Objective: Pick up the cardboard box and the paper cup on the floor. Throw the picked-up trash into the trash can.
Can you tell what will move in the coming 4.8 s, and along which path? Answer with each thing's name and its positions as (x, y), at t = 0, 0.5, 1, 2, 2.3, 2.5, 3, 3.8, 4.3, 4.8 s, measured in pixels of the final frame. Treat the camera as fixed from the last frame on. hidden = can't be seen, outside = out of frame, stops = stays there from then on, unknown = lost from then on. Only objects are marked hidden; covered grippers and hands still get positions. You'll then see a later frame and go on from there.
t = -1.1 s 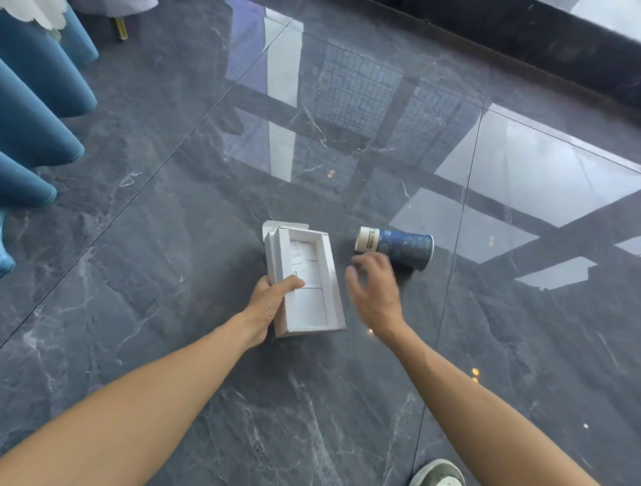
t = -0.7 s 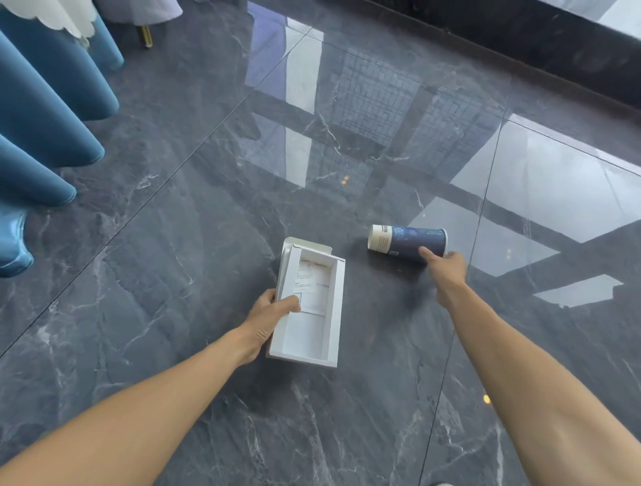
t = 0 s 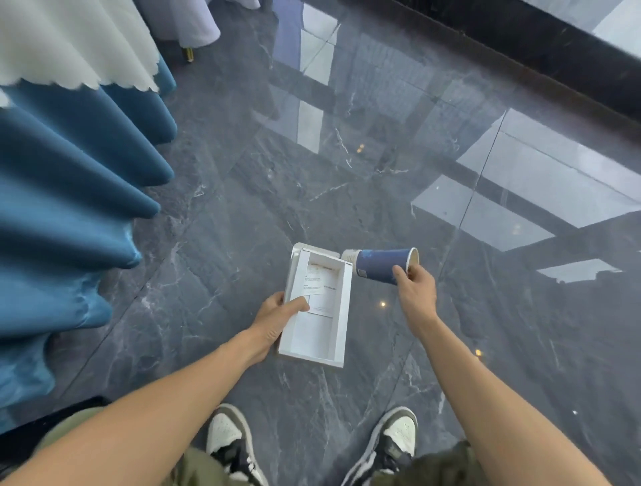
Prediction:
open white cardboard tray: (319, 308) hidden hidden hidden hidden outside outside outside outside hidden
white cardboard box with flap: (301, 292) hidden hidden hidden hidden hidden outside outside outside outside

